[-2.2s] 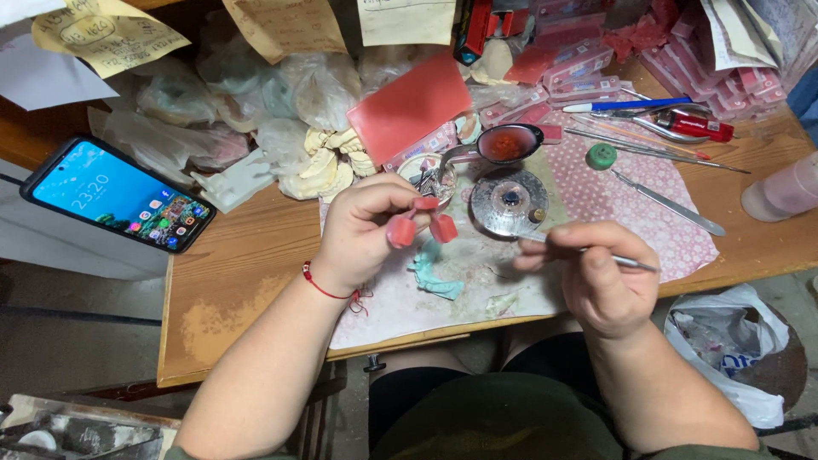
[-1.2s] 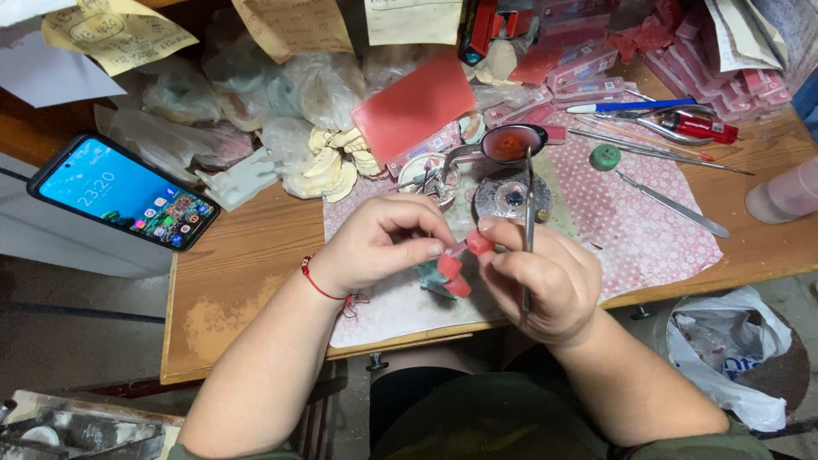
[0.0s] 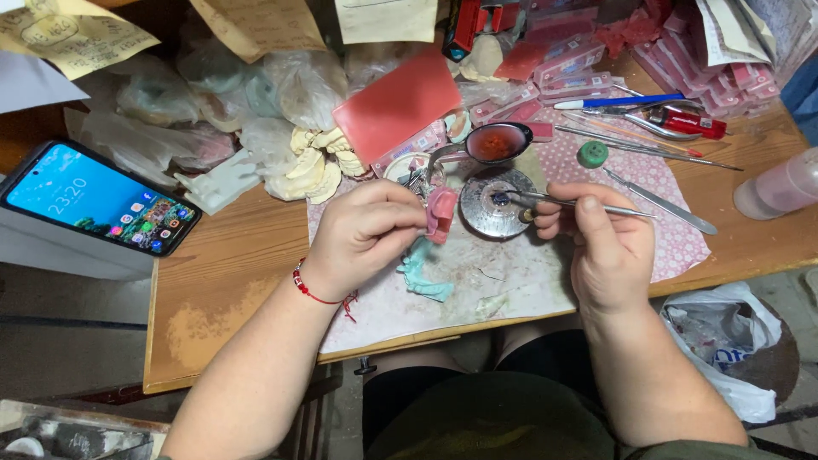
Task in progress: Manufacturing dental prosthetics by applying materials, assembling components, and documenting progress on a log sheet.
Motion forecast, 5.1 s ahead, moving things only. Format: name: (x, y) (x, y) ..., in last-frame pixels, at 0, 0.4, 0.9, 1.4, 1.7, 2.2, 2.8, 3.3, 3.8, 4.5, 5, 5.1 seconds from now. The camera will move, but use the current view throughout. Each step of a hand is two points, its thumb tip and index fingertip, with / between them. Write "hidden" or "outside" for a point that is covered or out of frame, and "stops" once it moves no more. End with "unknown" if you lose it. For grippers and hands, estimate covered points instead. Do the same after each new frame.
pink wax bite rim: (440, 215) (441, 217) (416, 198) (405, 197) (412, 205) (424, 239) (437, 214) (452, 225) stops
metal wax spatula: (578, 204) (582, 209) (579, 210) (579, 212) (581, 213) (580, 211) (580, 210) (557, 264) (537, 271) (531, 273) (542, 265) (541, 267)
left hand: (422, 225)/(433, 223) (420, 224)/(432, 227) (410, 211)/(410, 205) (402, 211)/(406, 204) (407, 221)/(412, 211) (410, 243)/(414, 243) (420, 222)/(428, 221) (432, 234)/(442, 232) (431, 240)/(444, 236) stops
right hand: (581, 199)/(557, 190) (583, 200)/(559, 201) (580, 198)/(557, 200) (580, 201)/(556, 203) (580, 202)/(558, 203) (581, 202)/(560, 200) (580, 201)/(562, 197) (571, 273)/(542, 259) (548, 287)/(520, 269) (540, 287)/(511, 269) (553, 279)/(522, 261) (554, 280)/(522, 263)

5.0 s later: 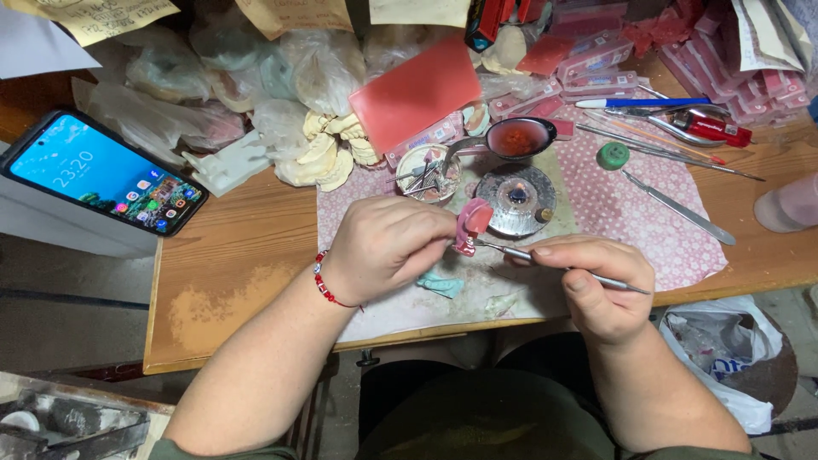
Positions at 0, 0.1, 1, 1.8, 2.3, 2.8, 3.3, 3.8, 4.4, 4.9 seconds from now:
pink wax bite rim: (473, 224) (472, 224) (469, 223) (469, 221) (468, 220) (466, 221) (457, 213) (455, 212) (430, 186) (418, 249)
metal wax spatula: (559, 266) (557, 267) (555, 275) (548, 271) (556, 269) (551, 270) (647, 193) (640, 170) (619, 213) (610, 218)
left hand: (447, 234)/(461, 232) (447, 234)/(461, 232) (444, 232)/(457, 233) (445, 232)/(457, 232) (445, 233)/(456, 233) (443, 231)/(456, 232) (435, 226)/(446, 222) (436, 227)/(447, 221) (406, 206)/(416, 201) (409, 265)/(412, 252)
right hand: (570, 281)/(538, 260) (572, 282)/(538, 262) (572, 290)/(538, 272) (564, 291)/(533, 265) (578, 291)/(539, 265) (564, 293)/(533, 264) (629, 184)/(607, 168) (626, 166)/(620, 158) (620, 219)/(614, 206) (490, 291)/(492, 258)

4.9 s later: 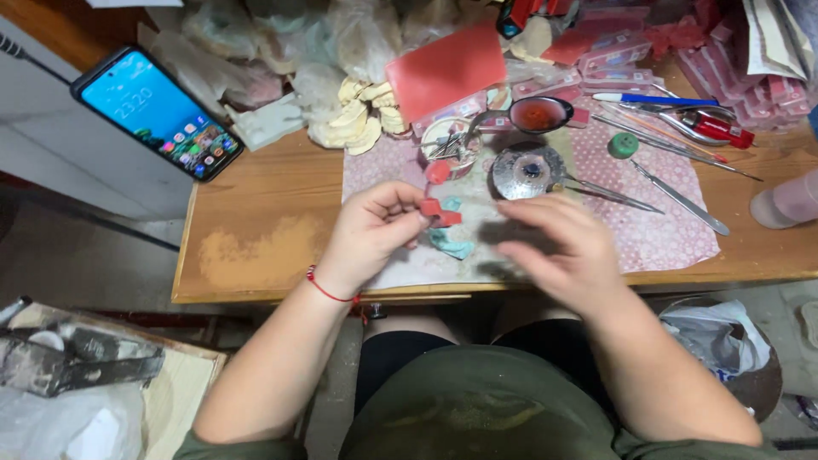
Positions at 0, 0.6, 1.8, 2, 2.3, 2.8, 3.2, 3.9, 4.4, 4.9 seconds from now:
pink wax bite rim: (437, 202) (440, 229) (457, 239) (464, 238) (472, 237) (460, 221) (435, 225) (416, 217) stops
teal dental cast: (446, 243) (446, 243) (457, 244) (460, 238) (464, 238) (457, 218) (426, 226) (406, 219) stops
translucent plastic alcohol torch bottle: (786, 201) (786, 201) (786, 201) (786, 201) (786, 201) (805, 196) (541, 238) (475, 229) (463, 239) (455, 263)
left hand: (428, 215)/(432, 204) (400, 221)/(404, 199) (450, 261)/(439, 208) (455, 255)/(443, 202) (476, 259)/(450, 194) (464, 248)/(431, 186) (429, 245)/(395, 198) (400, 238)/(369, 202) (393, 233)/(371, 204) (391, 237)/(362, 199)
right hand: (500, 243)/(504, 211) (453, 251)/(457, 241) (493, 244)/(482, 207) (501, 250)/(499, 200) (602, 249)/(619, 209) (765, 200)/outside (524, 269)/(566, 211) (454, 259)/(484, 204) (442, 267)/(467, 208) (439, 296)/(456, 236)

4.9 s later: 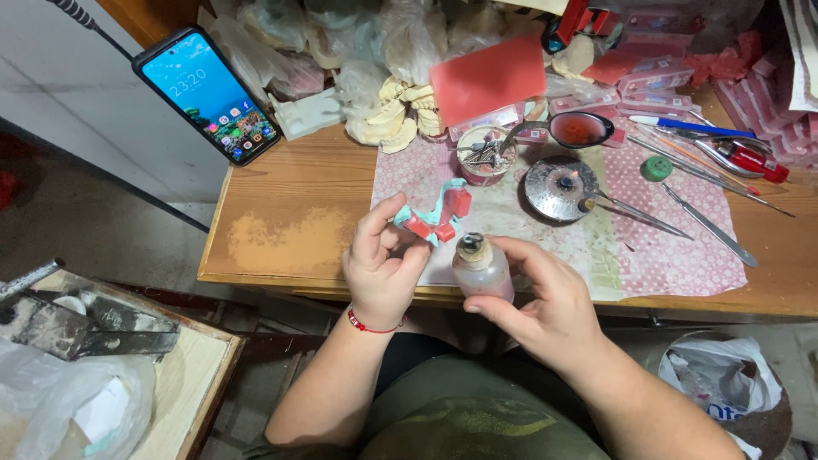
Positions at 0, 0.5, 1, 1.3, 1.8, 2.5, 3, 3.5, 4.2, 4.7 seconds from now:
pink wax bite rim: (441, 220) (444, 216) (439, 216) (434, 221) (429, 215) (428, 211) (433, 218) (455, 212) (461, 236) (385, 341)
teal dental cast: (431, 218) (433, 216) (430, 216) (425, 217) (421, 215) (424, 215) (436, 224) (451, 223) (459, 242) (386, 352)
translucent plastic alcohol torch bottle: (482, 270) (467, 268) (462, 265) (467, 267) (460, 267) (485, 263) (506, 247) (504, 263) outside hidden
left hand: (419, 239)/(396, 198) (431, 236)/(400, 194) (428, 234)/(396, 198) (426, 238)/(389, 206) (426, 234)/(385, 196) (436, 233)/(398, 183) (438, 244)/(411, 188) (460, 239)/(434, 193) (466, 265)/(441, 214) (372, 390)/(355, 318)
right hand: (465, 301)/(488, 243) (445, 302)/(475, 241) (443, 299)/(472, 239) (451, 308)/(476, 244) (442, 306)/(476, 242) (471, 287)/(501, 233) (485, 276)/(516, 222) (492, 288)/(524, 236) outside (441, 348)/(416, 302)

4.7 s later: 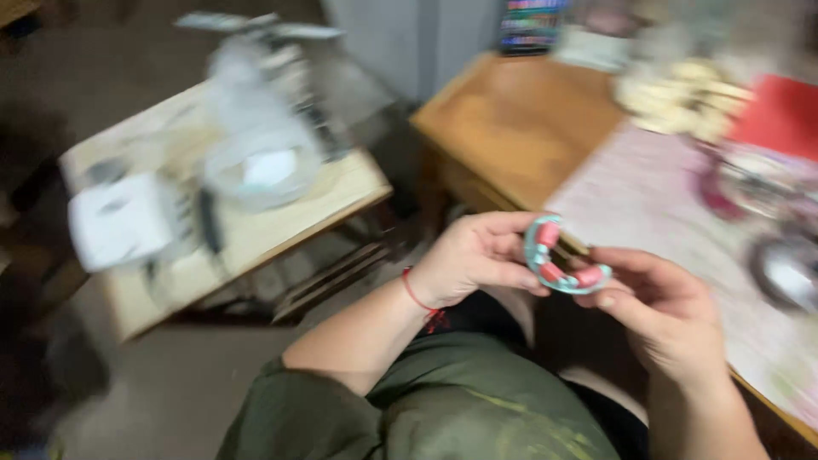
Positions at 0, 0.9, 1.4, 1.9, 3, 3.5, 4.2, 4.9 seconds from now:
pink wax bite rim: (560, 262) (280, 176) (286, 179) (300, 180) (305, 169) (302, 172) (311, 167) (318, 166)
teal dental cast: (552, 271) (277, 183) (283, 184) (297, 184) (303, 173) (298, 175) (307, 170) (314, 167)
clear plastic bag: (262, 166) (262, 166) (283, 177) (301, 179) (282, 161) (266, 147) (300, 159) (253, 157)
left hand: (534, 286)/(556, 224) (259, 205)/(240, 140) (246, 188)/(251, 169) (286, 193)/(284, 171) (259, 148)/(257, 145) (247, 153)/(248, 149) (294, 159)/(281, 144) (257, 166)/(256, 164)
right hand: (599, 305)/(600, 255) (311, 196)/(316, 175) (308, 201)/(311, 185) (320, 200)/(323, 185) (323, 192)/(327, 179) (318, 192)/(322, 177) (326, 189)/(331, 174) (335, 186)/(340, 173)

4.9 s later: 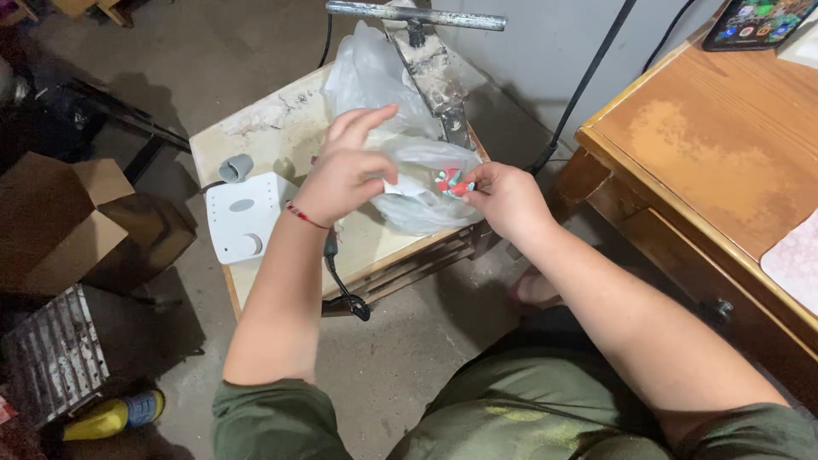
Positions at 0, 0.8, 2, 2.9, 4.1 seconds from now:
pink wax bite rim: (451, 183) (398, 185) (411, 187) hidden hidden
teal dental cast: (446, 184) (397, 189) (410, 191) hidden hidden
white paper slip: (404, 188) (407, 147) (497, 191) (392, 198) hidden
clear plastic bag: (432, 187) (432, 187) (432, 187) (421, 176) (409, 179)
left hand: (389, 182)/(392, 181) (382, 152)/(372, 151) (390, 188)/(363, 185) (353, 216)/(397, 166) (370, 164)/(372, 160)
right hand: (463, 202)/(467, 187) (417, 197)/(415, 186) (537, 182)/(550, 180) (401, 187)/(408, 185) (386, 207)/(393, 206)

